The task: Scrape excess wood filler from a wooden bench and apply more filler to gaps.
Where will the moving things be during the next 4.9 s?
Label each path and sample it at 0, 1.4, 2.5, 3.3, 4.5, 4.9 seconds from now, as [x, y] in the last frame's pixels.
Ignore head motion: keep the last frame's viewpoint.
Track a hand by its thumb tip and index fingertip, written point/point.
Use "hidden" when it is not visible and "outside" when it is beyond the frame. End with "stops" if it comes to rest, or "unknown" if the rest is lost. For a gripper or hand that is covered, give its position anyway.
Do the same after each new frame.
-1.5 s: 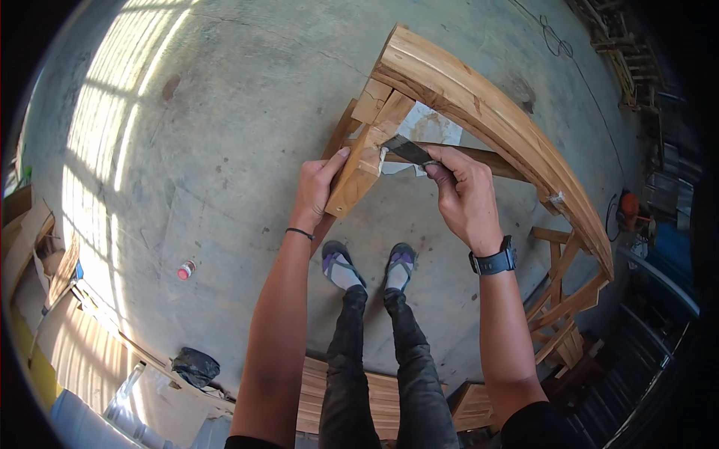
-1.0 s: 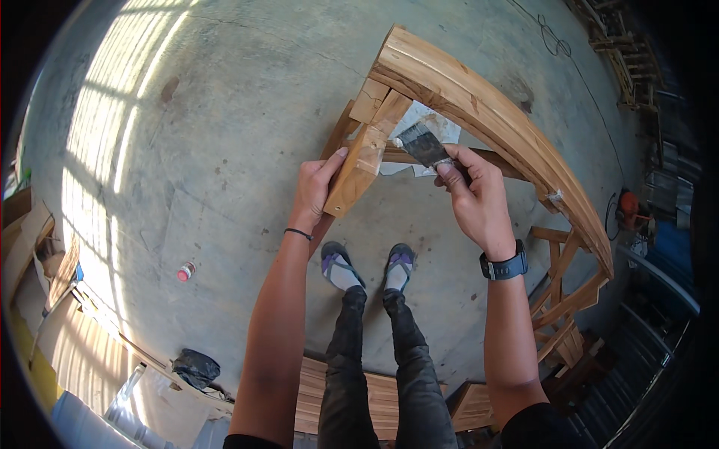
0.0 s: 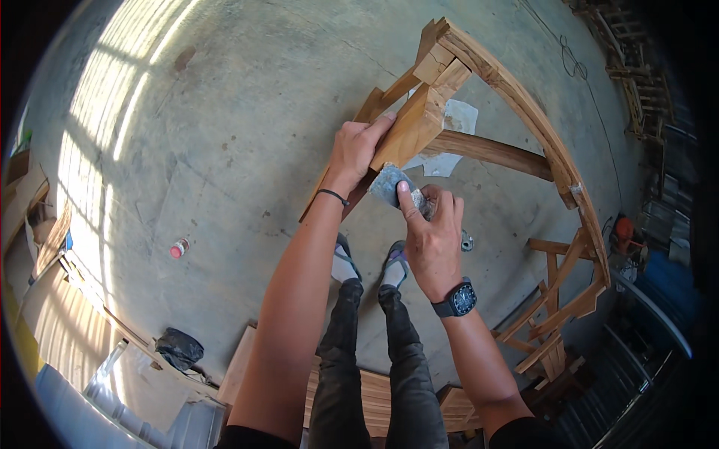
metal putty knife: [418, 204] [439, 195] [459, 201] [454, 148] [455, 151] [457, 171]
left hand: [387, 115]/[384, 141] [391, 113]/[393, 115] [388, 117]/[389, 117] [375, 125]/[377, 149] [365, 128]/[370, 147] [358, 132]/[364, 148]
right hand: [420, 220]/[399, 183] [444, 215]/[419, 176] [468, 212]/[459, 181] [462, 159]/[445, 131] [455, 161]/[440, 132] [463, 182]/[439, 149]

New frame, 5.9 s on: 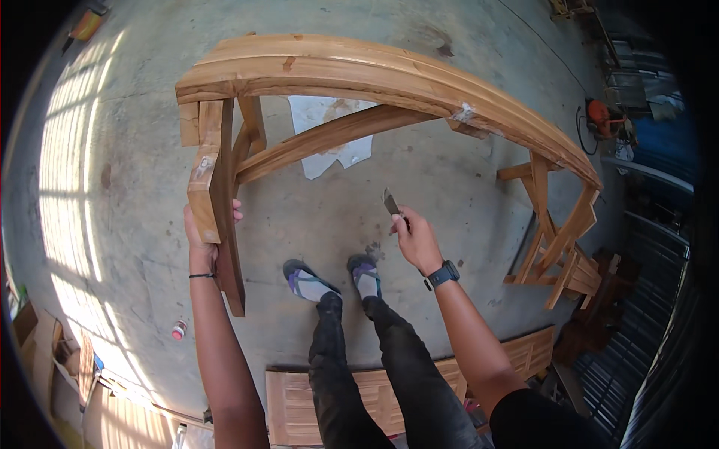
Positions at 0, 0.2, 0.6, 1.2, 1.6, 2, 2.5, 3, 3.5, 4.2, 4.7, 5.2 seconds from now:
metal putty knife: [398, 214] [376, 177] [348, 120] [351, 136] [343, 110] [363, 117] [360, 104] [348, 103] [352, 104] [363, 121] [333, 142] [352, 187]
long wooden bench: [444, 95] [441, 83] [450, 115] [418, 132] [430, 120] [403, 130] [348, 170] [325, 184] [342, 165] [322, 179] [350, 153] [395, 152]
left hand: [196, 194]/[224, 190] [190, 191]/[221, 181] [185, 191]/[213, 177] [184, 189]/[203, 174] [181, 193]/[204, 176] [183, 191]/[207, 173] [196, 218]/[214, 190] [199, 222]/[221, 198] [184, 201]/[210, 181] [186, 202]/[215, 185] [183, 186]/[206, 171] [185, 195]/[210, 178]
right hand: [398, 213]/[397, 211] [379, 180]/[378, 175] [358, 115]/[356, 112] [350, 140]/[351, 132] [353, 108]/[350, 104] [365, 115]/[359, 112] [365, 107]/[358, 104] [355, 102]/[350, 98] [365, 102]/[360, 99] [370, 117]/[367, 117] [344, 140]/[343, 137] [350, 189]/[338, 186]

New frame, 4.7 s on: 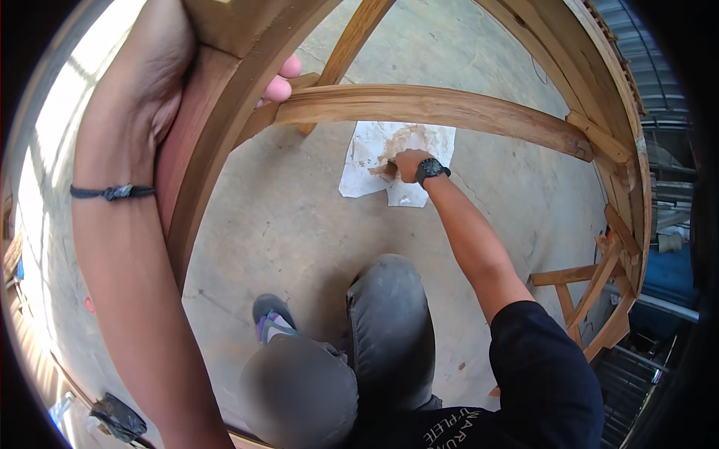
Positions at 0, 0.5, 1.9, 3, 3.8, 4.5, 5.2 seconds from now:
metal putty knife: [392, 168] [424, 217] [512, 101] outside [496, 8] outside outside
long wooden bench: [595, 84] [641, 115] [618, 112] [612, 87] [598, 92] stops
left hand: outside/[284, 9] outside/[286, 15] [267, 23]/[306, 45] [277, 16]/[302, 67] [273, 56]/[299, 88] [277, 72]/[294, 106] [279, 56]/[283, 107]
right hand: [407, 171]/[404, 168] [423, 218]/[404, 209] [519, 115]/[506, 48] [544, 12]/outside [520, 50]/outside [489, 20]/outside [485, 39]/outside

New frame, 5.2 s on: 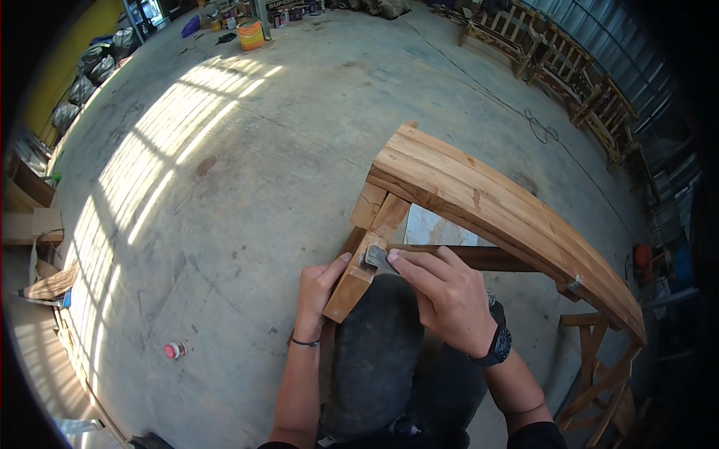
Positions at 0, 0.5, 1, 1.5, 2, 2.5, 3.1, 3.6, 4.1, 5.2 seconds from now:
metal putty knife: [410, 271] [441, 256] [466, 242] [453, 282] [432, 240] [430, 242] [426, 228] [429, 235] [418, 221] [425, 234]
right hand: [422, 284]/[399, 258] [447, 273]/[413, 258] [425, 283]/[407, 268] [451, 279]/[439, 269] [438, 245]/[406, 210] [432, 251]/[410, 210] [429, 239]/[393, 209] [417, 238]/[399, 209] [429, 237]/[404, 216] [424, 242]/[404, 213]

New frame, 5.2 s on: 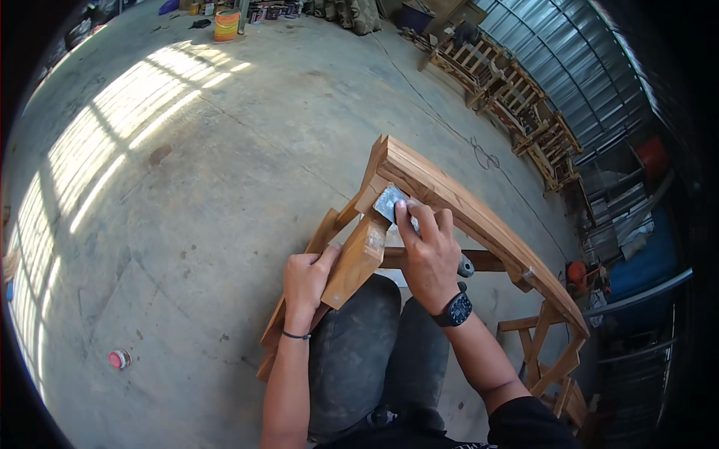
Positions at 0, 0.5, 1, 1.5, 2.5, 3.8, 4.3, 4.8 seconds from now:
metal putty knife: [420, 228] [425, 235] [411, 226] [413, 238] [429, 220] [546, 333] [530, 349] [504, 372]
long wooden bench: [508, 245] [506, 242] [510, 243] [511, 240] [512, 246] [491, 243] [449, 326] [596, 367]
left hand: [335, 245]/[326, 267] [327, 237]/[322, 263] [332, 242]/[321, 261] [320, 239]/[325, 239] [319, 241]/[329, 240] [284, 232]/[302, 235] [316, 265]/[322, 280] [241, 275]/[238, 299]
right hand: [417, 235]/[404, 209] [424, 243]/[411, 220] [413, 229]/[396, 207] [404, 241]/[400, 222] [421, 216]/[416, 202] [562, 318]/[560, 320] [535, 346]/[534, 344] [509, 367]/[507, 367]

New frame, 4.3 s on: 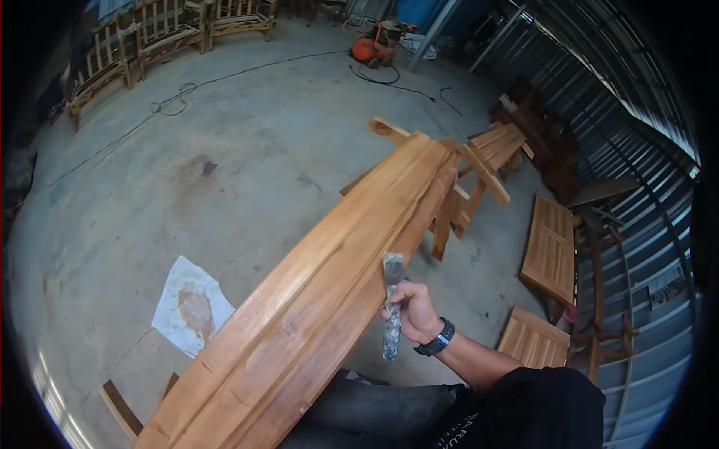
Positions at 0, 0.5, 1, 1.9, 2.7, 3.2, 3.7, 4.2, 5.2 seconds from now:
metal putty knife: [392, 305] [399, 326] [563, 295] [588, 278] [590, 211] [583, 177] [559, 112] [533, 96] [553, 121]
long wooden bench: [320, 292] [483, 156] stops
left hand: [220, 430]/[234, 420] outside [423, 439]/outside [544, 175]/[537, 176] [545, 146]/[542, 148] [551, 133]/[548, 134] [564, 115]/[562, 116] [536, 98]/[537, 100] [552, 119]/[554, 122]
right hand: [394, 292]/[390, 291] [397, 314]/[397, 313] [559, 297]/[561, 300] [581, 267]/[581, 273] [585, 207]/[586, 209] [578, 174]/[580, 174] [558, 111]/[558, 111] [534, 113]/[534, 115] [517, 109]/[516, 106]

